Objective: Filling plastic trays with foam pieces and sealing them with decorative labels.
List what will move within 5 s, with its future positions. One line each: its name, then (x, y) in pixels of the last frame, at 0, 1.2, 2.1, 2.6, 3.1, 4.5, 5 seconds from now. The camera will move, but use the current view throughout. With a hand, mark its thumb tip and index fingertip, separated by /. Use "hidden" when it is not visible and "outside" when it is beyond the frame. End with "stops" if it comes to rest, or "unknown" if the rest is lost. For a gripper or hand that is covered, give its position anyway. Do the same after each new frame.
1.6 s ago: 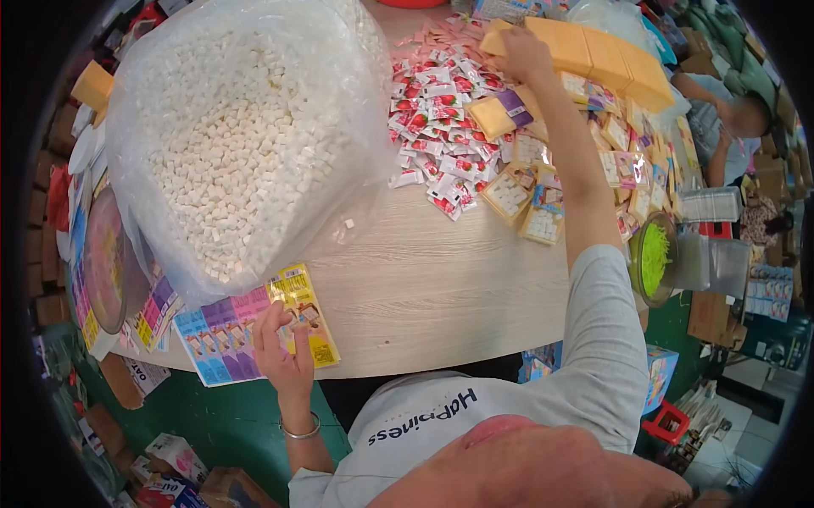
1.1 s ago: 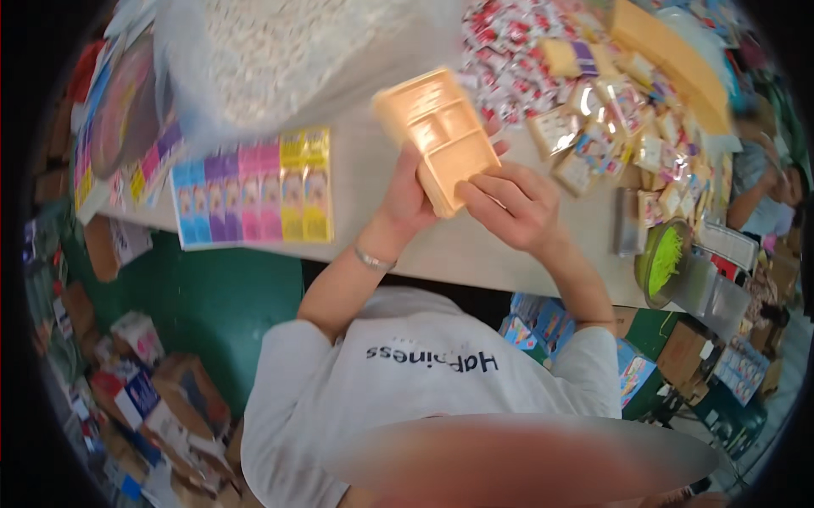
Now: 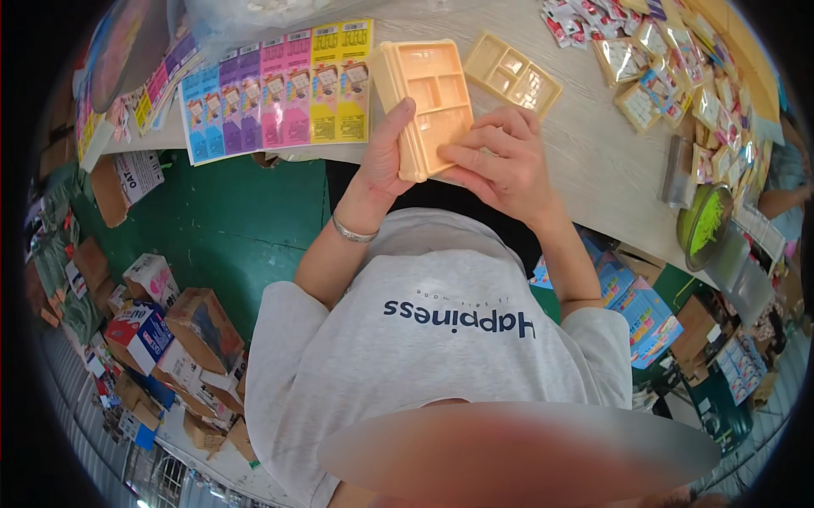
stack of yellow plastic trays: (424, 108) (453, 72) (468, 143) (477, 135) hidden hidden hidden
yellow compartment tray: (513, 76) (513, 76) (513, 76) (513, 76) (513, 76) (451, 39) (429, 46)
yellow compartment tray: hidden (560, 94) (564, 95) (564, 95) (564, 95) (564, 95) (521, 79)
yellow compartment tray: hidden hidden hidden hidden (630, 145) (549, 121) (616, 96)
left hand: (398, 98)/(436, 80) (442, 120)/(479, 40) (459, 146)/(498, 119) (484, 147)/(505, 122) unknown
right hand: (454, 164)/(451, 149) (570, 148)/(572, 132) (592, 215)/(604, 213) (500, 214)/(512, 199) (619, 183)/(627, 183) (570, 169)/(564, 159) (613, 146)/(614, 139)

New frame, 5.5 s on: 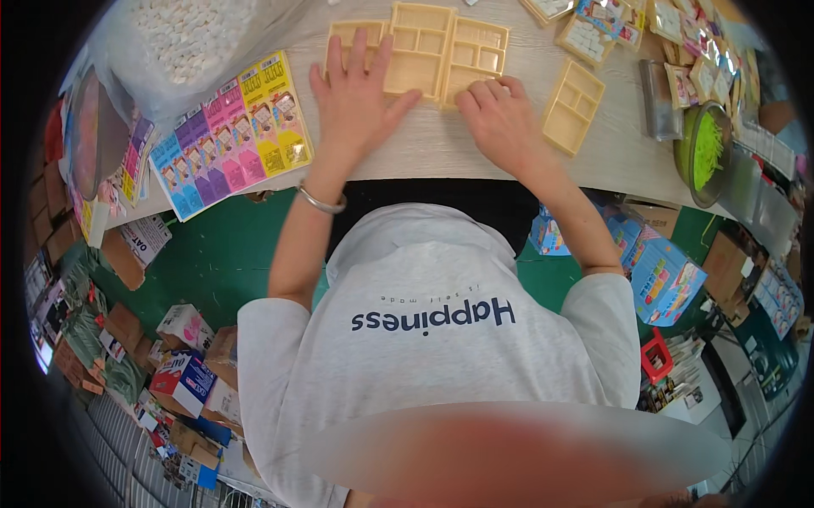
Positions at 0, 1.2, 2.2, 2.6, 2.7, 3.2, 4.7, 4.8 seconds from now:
yellow compartment tray: (356, 66) (347, 63) (375, 62) (349, 68) (348, 69) (339, 66) stops
yellow compartment tray: (418, 52) (408, 34) (434, 59) (413, 58) (413, 58) (387, 50) stops
yellow compartment tray: (572, 105) (535, 63) (539, 78) (535, 75) (535, 69) (450, 85) stops
yellow compartment tray: (474, 65) (476, 51) (484, 65) (477, 65) (476, 62) (450, 57) stops
left hand: (417, 94)/(397, 38) (415, 87)/(389, 23) (398, 96)/(381, 33) (406, 95)/(372, 32) (406, 97)/(372, 33) outside (353, 119)/(340, 48) (352, 117)/(332, 51)
right hand: (476, 111)/(470, 103) (487, 84)/(491, 39) (459, 94)/(485, 36) (500, 102)/(532, 55) (500, 91)/(532, 48) outside (367, 102)/(332, 83) (382, 91)/(347, 67)

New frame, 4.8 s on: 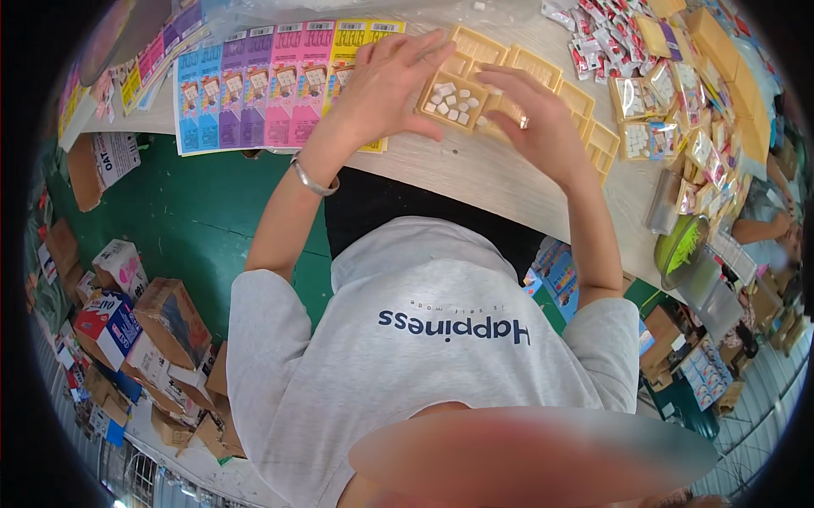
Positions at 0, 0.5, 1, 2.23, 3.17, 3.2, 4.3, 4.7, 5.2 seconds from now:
handful of white foam pieces: hidden hidden hidden hidden hidden hidden (546, 57) (519, 107) (535, 99)
left hand: (433, 121)/(456, 53) (441, 108)/(447, 88) (461, 135)/(444, 59) (418, 92)/(358, 34) (475, 148)/(462, 75) (480, 151)/(469, 75) (480, 128)/(473, 71) (493, 127)/(507, 77) (505, 108)/(510, 95)
right hand: (488, 118)/(476, 81) (494, 96)/(495, 87) (483, 104)/(486, 91) outside (497, 34)/(495, 17) outside (514, 52)/(518, 50) (500, 109)/(504, 90) (541, 113)/(540, 100)

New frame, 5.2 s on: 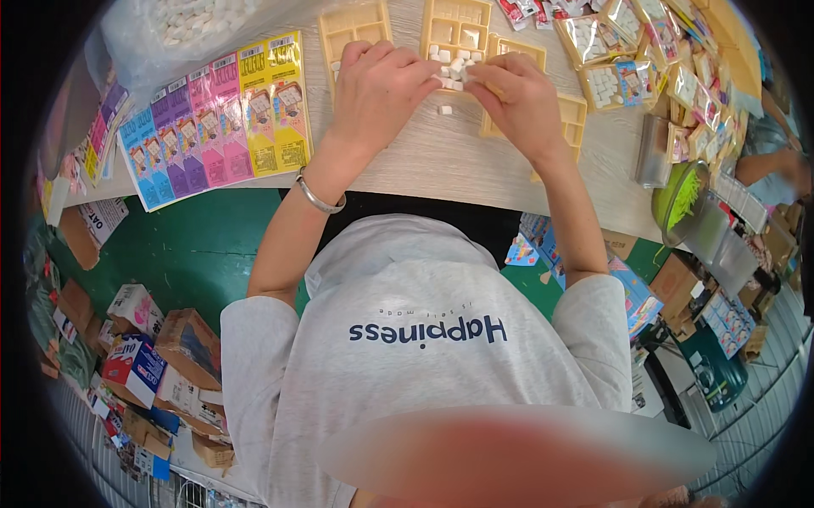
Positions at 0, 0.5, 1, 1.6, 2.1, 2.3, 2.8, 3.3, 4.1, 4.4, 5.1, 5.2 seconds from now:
handful of white foam pieces: hidden hidden hidden hidden hidden hidden (517, 101) (492, 119) (491, 104) (493, 96) stops
left hand: (433, 85)/(433, 69) (435, 69)/(444, 61) (411, 91)/(405, 84) (394, 80)/(321, 23) (332, 115)/(293, 80) (348, 107)/(315, 70) (482, 123)/(510, 56) (482, 130)/(526, 49) (498, 179)/(505, 110) (457, 112)/(458, 100) (489, 107)/(500, 93) (497, 121)/(506, 90)
right hand: (476, 80)/(472, 66) (463, 64)/(466, 55) (440, 122)/(446, 106) unknown

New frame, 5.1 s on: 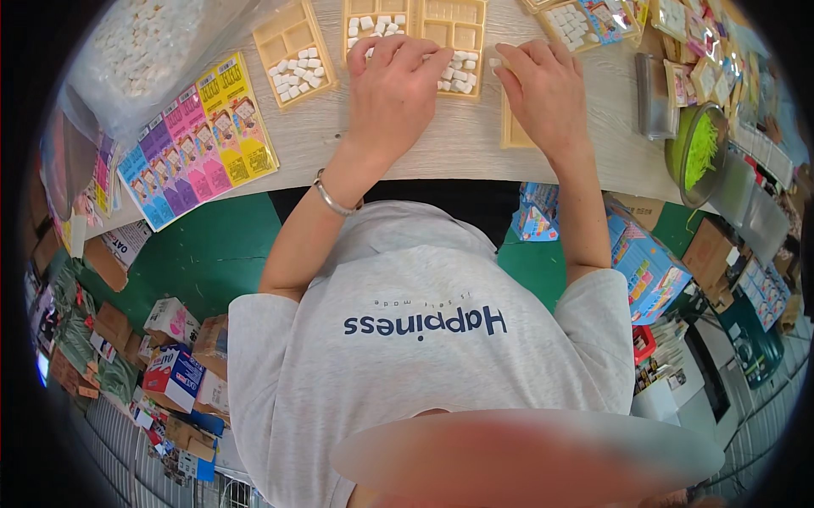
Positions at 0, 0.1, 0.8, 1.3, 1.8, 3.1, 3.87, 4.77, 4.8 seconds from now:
yellow compartment tray: (525, 97) (525, 97) (531, 96) (530, 89) (504, 71) stops
yellow compartment tray: (452, 47) (452, 47) (452, 47) (449, 40) (431, 35) stops
left hand: (440, 74)/(447, 57) (454, 87)/(454, 52) (488, 141)/(487, 61) (476, 98)/(475, 27) (481, 103)/(469, 20) (438, 56)/(444, 51) (394, 149)/(396, 131) (404, 149)/(400, 135) (405, 148)/(401, 135)
right hand: (499, 72)/(500, 54) (500, 79)/(498, 57) (542, 108)/(545, 95) (526, 139)/(533, 116) (492, 56)/(504, 52) (511, 89)/(517, 86) unknown

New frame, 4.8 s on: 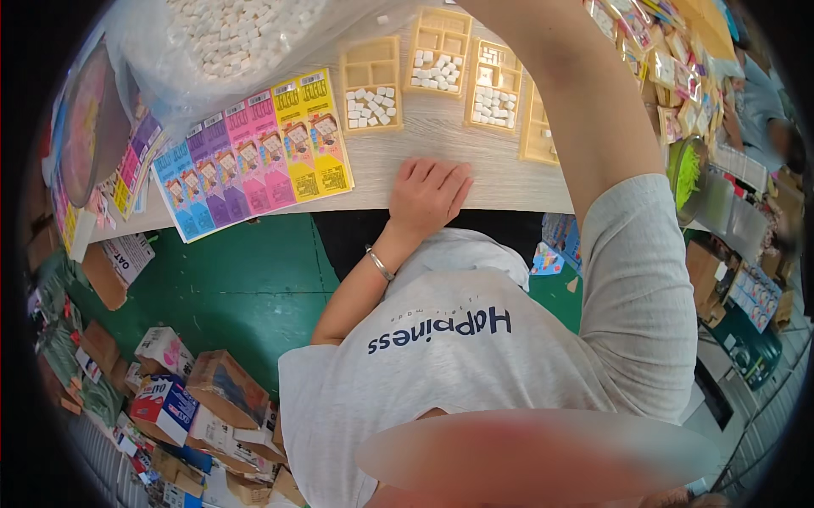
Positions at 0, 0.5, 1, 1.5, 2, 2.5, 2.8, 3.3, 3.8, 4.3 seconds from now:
yellow compartment tray: (439, 52) (439, 52) (439, 52) (439, 52) (439, 52) (442, 52) (444, 85) (449, 104) stops
left hand: (468, 181)/(466, 169) (481, 158)/(484, 148) (526, 141)/(534, 136) (532, 155)/(542, 127) (537, 190)/(539, 126) (482, 78)/(475, 27) (492, 121)/(480, 61) (517, 100)/(502, 27) (472, 56)/(451, 3) outside
right hand: outside (514, 101)/(529, 97) (557, 134)/(545, 127) (555, 141)/(558, 133) (554, 135)/(558, 127) (556, 111)/(563, 106) (573, 102)/(583, 94) outside outside outside

